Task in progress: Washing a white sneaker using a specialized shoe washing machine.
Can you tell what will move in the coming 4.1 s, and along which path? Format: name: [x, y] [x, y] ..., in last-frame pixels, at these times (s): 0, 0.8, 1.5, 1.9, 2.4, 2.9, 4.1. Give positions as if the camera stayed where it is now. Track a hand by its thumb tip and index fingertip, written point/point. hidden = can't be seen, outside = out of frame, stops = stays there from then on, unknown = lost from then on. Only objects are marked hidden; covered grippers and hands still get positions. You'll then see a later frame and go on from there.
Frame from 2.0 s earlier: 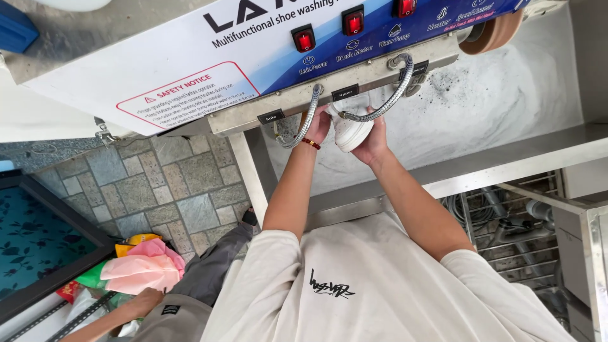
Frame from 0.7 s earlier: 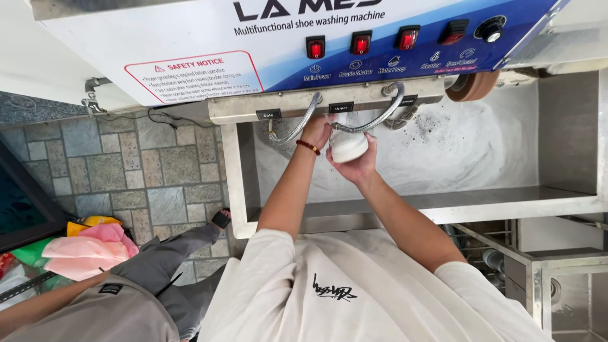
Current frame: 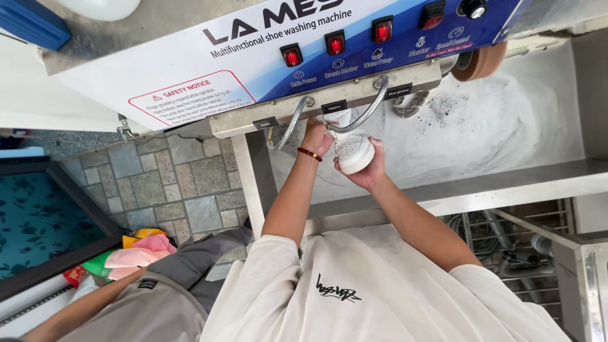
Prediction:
white sneaker: [351, 145] [354, 146] [352, 145] [350, 141] [345, 125] [346, 123] [354, 161]
left hand: [333, 124]/[333, 114] [337, 122]/[333, 107] [336, 129]/[335, 119] [331, 122]/[330, 114] [312, 104]/[319, 100] [296, 109]/[310, 94] [345, 160]/[345, 155]
right hand: [373, 135]/[346, 135] [373, 135]/[353, 130] [372, 136]/[343, 134] [370, 131]/[341, 131] [362, 110]/[337, 109] [363, 108]/[335, 108] [386, 143]/[364, 153]

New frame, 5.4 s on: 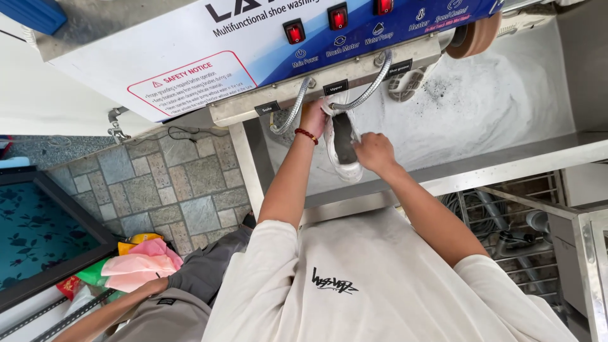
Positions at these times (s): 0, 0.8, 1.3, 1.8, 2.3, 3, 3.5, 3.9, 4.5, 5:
white sneaker: [342, 138] [339, 130] [339, 129] [339, 133] [336, 133] [340, 133] [347, 140] [337, 134] [356, 147] [365, 142]
grey insole: [344, 140] [335, 124] [340, 137] [335, 125] [335, 133] [341, 139] [351, 146] [357, 136] hidden hidden
left hand: [324, 97]/[327, 96] [322, 107]/[321, 103] [325, 114]/[316, 111] [317, 106]/[317, 101] [321, 117]/[316, 109] [328, 106]/[323, 94] [345, 150]/[330, 127] [349, 158]/[322, 126] [349, 160]/[343, 128] [360, 173]/[350, 130]
right hand: [353, 143]/[363, 147] [346, 114]/[353, 119] [350, 130]/[360, 140] [344, 110]/[352, 119] [344, 125]/[352, 133] [352, 139]/[359, 146] [365, 145]/[369, 154] [348, 154]/[354, 139] [352, 165]/[360, 138] [362, 153]/[355, 135]

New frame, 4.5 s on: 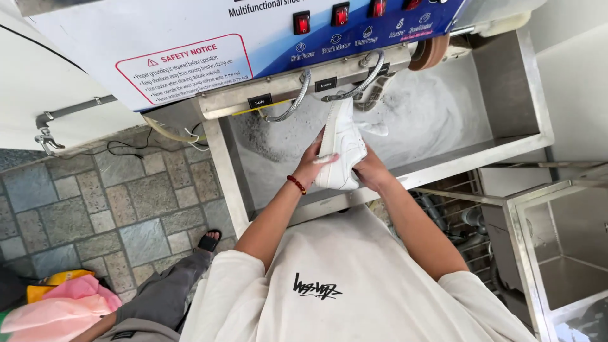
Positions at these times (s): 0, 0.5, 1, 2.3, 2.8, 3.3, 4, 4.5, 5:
white sneaker: [342, 144] [353, 138] [353, 129] [365, 139] [358, 140] [329, 140] [334, 140] [309, 140] [294, 151]
grey insole: hidden hidden hidden hidden [357, 175] [348, 161] [360, 157] [356, 151] [374, 134]
left hand: [338, 156]/[328, 129] [351, 166]/[339, 126] [351, 141]/[333, 124] [362, 164]/[350, 148] [351, 168]/[341, 151] [320, 159]/[323, 155] [332, 160]/[325, 151] [307, 153]/[310, 151] [284, 171]/[294, 165]
right hand: [341, 160]/[345, 137] [351, 149]/[340, 134] [354, 134]/[344, 128] [363, 157]/[353, 157] [366, 149]/[357, 139] [367, 166]/[362, 162] [369, 146]/[371, 144] [388, 152]/[389, 150] [392, 138]/[397, 124]

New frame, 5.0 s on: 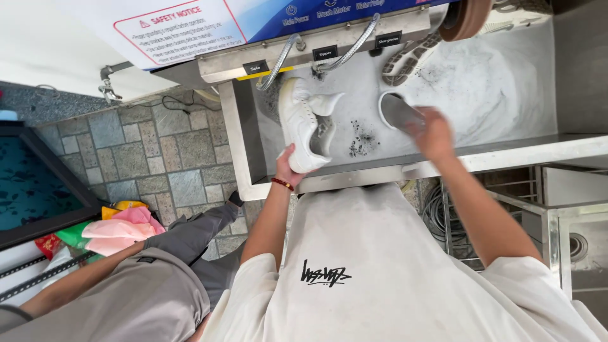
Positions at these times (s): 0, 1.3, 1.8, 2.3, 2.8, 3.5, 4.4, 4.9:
white sneaker: [304, 125] [320, 127] [323, 127] [321, 112] [327, 95] [315, 95] [318, 103] [319, 101]
left hand: [290, 144]/[304, 140] [339, 151]/[325, 131] [289, 119]/[294, 107] [319, 97]/[318, 89] [309, 65]/[310, 62] [297, 72]/[297, 63] [309, 81]/[307, 72] [307, 76]/[305, 68]
right hand: [406, 123]/[415, 108] [356, 107]/[346, 101] [338, 91]/[335, 93] [324, 99]/[322, 92] [334, 68]/[333, 55] [337, 56]/[333, 56] [327, 65]/[325, 61] [321, 62]/[319, 58]

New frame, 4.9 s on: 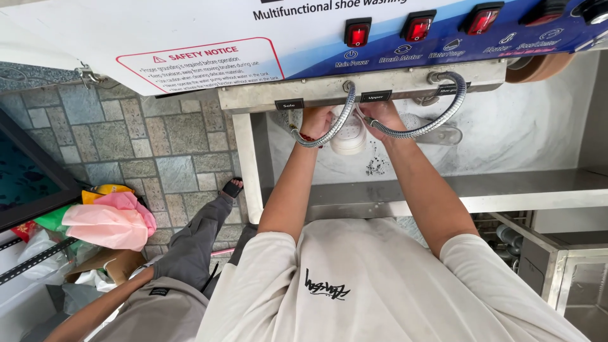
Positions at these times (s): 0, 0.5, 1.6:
right hand: [358, 93]/[355, 85] [360, 104]/[359, 92] [376, 91]/[375, 90]

